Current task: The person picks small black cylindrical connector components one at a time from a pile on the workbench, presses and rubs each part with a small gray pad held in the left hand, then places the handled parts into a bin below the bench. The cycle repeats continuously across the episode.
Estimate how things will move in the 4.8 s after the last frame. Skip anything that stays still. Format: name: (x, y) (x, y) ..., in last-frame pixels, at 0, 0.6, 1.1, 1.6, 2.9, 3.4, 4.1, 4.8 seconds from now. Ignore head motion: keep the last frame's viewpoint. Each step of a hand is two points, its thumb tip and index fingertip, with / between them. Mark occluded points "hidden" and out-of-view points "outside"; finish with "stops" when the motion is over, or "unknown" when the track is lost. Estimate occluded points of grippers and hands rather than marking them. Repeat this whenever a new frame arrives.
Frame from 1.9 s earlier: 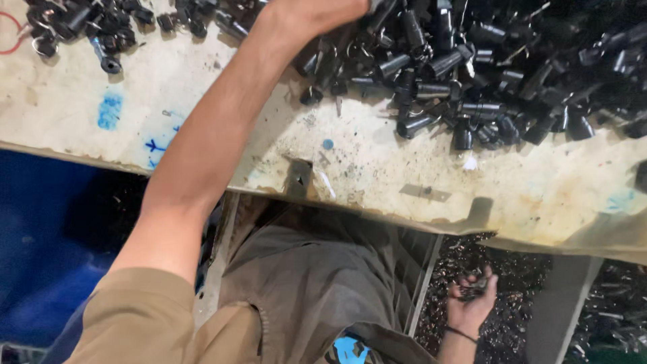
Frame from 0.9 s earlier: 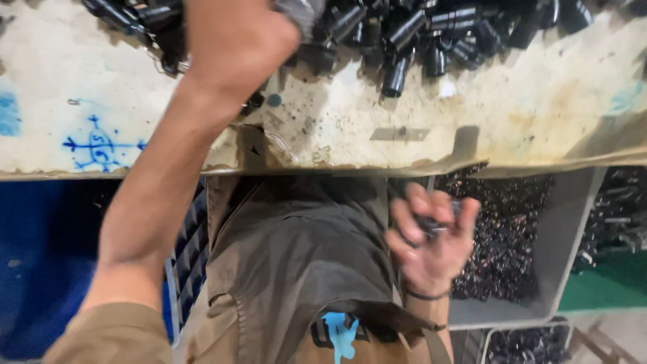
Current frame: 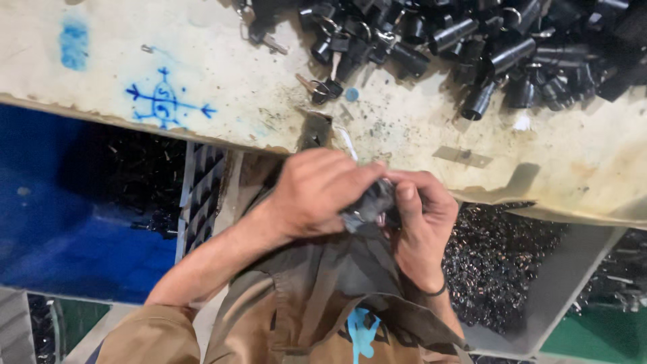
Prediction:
black cylindrical lock housing: (378, 194) (253, 129) (341, 181) hidden hidden hidden hidden hidden
black cylindrical lock housing: hidden hidden hidden hidden (372, 226) (354, 232) (96, 202) hidden
black cylindrical lock housing: (352, 59) (352, 59) (352, 59) (352, 59) (352, 59) (352, 59) (352, 59) (331, 123)
handful of small black connector inserts: (392, 210) (410, 208) (408, 202) (413, 219) hidden hidden (440, 204) (440, 203)
left hand: (369, 200)/(381, 163) (282, 125)/(270, 100) (373, 194)/(366, 178) unknown
right hand: (406, 185)/(394, 177) (435, 188)/(414, 185) (435, 189)/(428, 181) (445, 193)/(409, 173) (388, 220)/(397, 217) (360, 219)/(365, 216) (449, 192)/(444, 168) (473, 210)/(461, 187)

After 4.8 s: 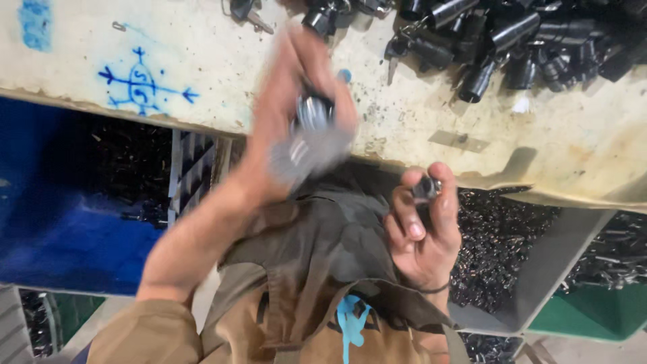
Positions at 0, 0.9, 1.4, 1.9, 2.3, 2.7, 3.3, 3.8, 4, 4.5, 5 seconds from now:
black cylindrical lock housing: (313, 111) (366, 221) hidden hidden hidden hidden hidden hidden hidden hidden hidden
black cylindrical lock housing: hidden hidden hidden hidden (371, 218) (381, 230) hidden hidden hidden hidden hidden
black cylindrical lock housing: hidden hidden hidden hidden hidden hidden (97, 19) (368, 221) (363, 217) (375, 214) (373, 223)
handful of small black connector inserts: (426, 192) (431, 183) (434, 178) (423, 201) (438, 210) (408, 223) (394, 186) (394, 214) (375, 212) (388, 205) hidden
left hand: (370, 136)/(361, 102) (380, 251)/(405, 152) (173, 205)/(151, 130) outside (387, 226)/(382, 195) (392, 255)/(412, 188) (150, 9)/outside (385, 245)/(389, 144) (379, 249)/(390, 146) (376, 250)/(401, 143) (379, 255)/(406, 157)
right hand: (458, 199)/(446, 176) (378, 222)/(388, 212) (456, 181)/(452, 144) (439, 213)/(440, 185) (471, 227)/(468, 199) (416, 242)/(435, 224) (416, 189)/(386, 160) (408, 230)/(419, 213) (380, 217)/(401, 214) (393, 219)/(411, 203) (381, 230)/(400, 219)

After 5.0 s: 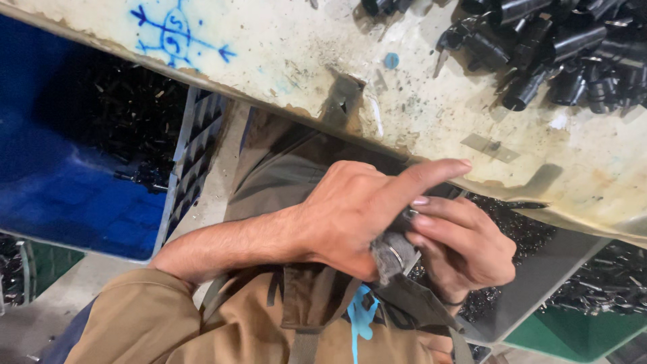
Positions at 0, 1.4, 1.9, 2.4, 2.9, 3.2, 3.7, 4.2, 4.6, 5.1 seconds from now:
black cylindrical lock housing: hidden hidden (334, 170) (401, 234) hidden hidden hidden hidden hidden hidden
black cylindrical lock housing: hidden hidden hidden hidden hidden hidden outside (381, 136) (397, 205) (404, 214)
handful of small black connector inserts: hidden (508, 197) (474, 212) hidden hidden hidden hidden hidden hidden hidden
handful of small black connector inserts: hidden hidden hidden hidden hidden hidden (474, 244) (571, 291) (462, 233) (469, 246)
left hand: (400, 253)/(451, 158) outside (404, 195)/(416, 164) (397, 263)/(455, 170) (182, 186)/(172, 119) outside outside (422, 172)/(412, 139) (418, 232)/(420, 202) (415, 246)/(441, 183)
right hand: (405, 228)/(427, 219) (532, 204)/(510, 189) (504, 223)/(495, 194) (404, 237)/(423, 229) (553, 243)/(590, 250) (466, 181)/(495, 175) (498, 228)/(504, 216) (604, 291)/(598, 284) (490, 226)/(477, 187) (502, 252)/(515, 223)

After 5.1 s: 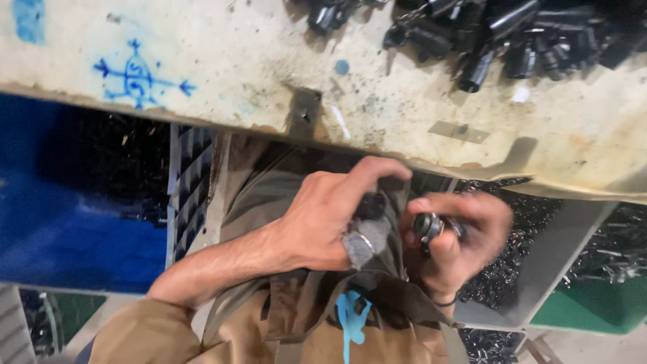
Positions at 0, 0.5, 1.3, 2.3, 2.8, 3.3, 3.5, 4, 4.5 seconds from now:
black cylindrical lock housing: (370, 206) (382, 248) hidden hidden hidden hidden hidden hidden hidden
black cylindrical lock housing: hidden hidden (245, 90) (364, 244) hidden hidden hidden hidden hidden
black cylindrical lock housing: hidden hidden hidden hidden hidden hidden hidden (363, 194) (370, 236)
handful of small black connector inserts: (431, 227) (397, 241) (408, 188) (411, 192) (412, 194) (431, 192) (429, 196) (424, 217) (423, 213)
left hand: (385, 236)/(399, 172) (385, 273)/(426, 180) (255, 93)/(271, 76) (352, 281)/(406, 166) (172, 188)/(145, 117) (302, 11)/outside outside (395, 218)/(388, 160) (356, 261)/(417, 164)
right hand: (461, 228)/(470, 198) (387, 239)/(412, 238) (424, 179)/(414, 157) (374, 244)/(386, 228) (437, 190)/(419, 139) (469, 185)/(449, 170) (458, 183)/(441, 169) (434, 234)/(457, 210) (372, 233)/(387, 215)

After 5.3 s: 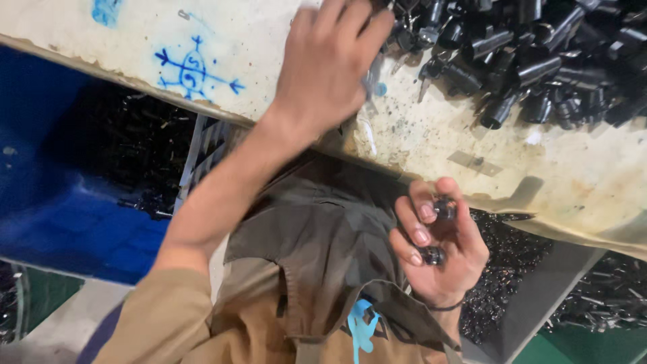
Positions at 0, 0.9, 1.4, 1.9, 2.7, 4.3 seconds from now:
black cylindrical lock housing: (376, 45) (396, 243) hidden hidden hidden hidden
handful of small black connector inserts: (438, 231) (451, 220) (457, 215) (477, 225) (428, 229) (450, 202)
left hand: (364, 62)/(389, 6) (377, 277)/(447, 180) (234, 192)/(239, 116) unknown
right hand: (470, 214)/(446, 198) (407, 248)/(419, 232) (464, 194)/(477, 169) (490, 226)/(475, 208) (419, 234)/(450, 222) (477, 206)/(471, 196)

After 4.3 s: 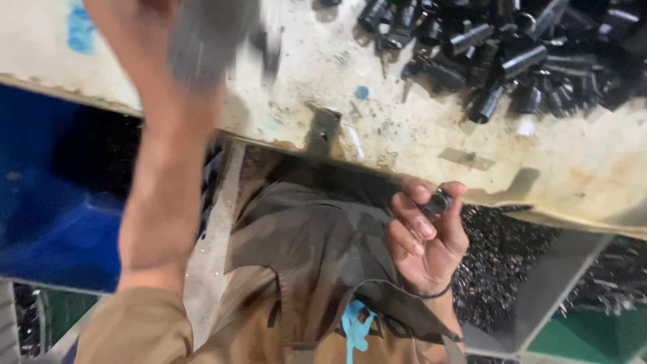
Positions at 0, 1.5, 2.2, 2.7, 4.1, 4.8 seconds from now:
black cylindrical lock housing: (258, 35) (368, 259) hidden hidden hidden hidden
handful of small black connector inserts: hidden hidden hidden hidden (528, 253) (467, 255)
left hand: outside (341, 298)/(414, 182) unknown
right hand: (464, 206)/(456, 196) (363, 251)/(369, 236) (475, 215)/(444, 174) (466, 217)/(456, 197) (533, 225)/(562, 236) (469, 235)/(473, 233)

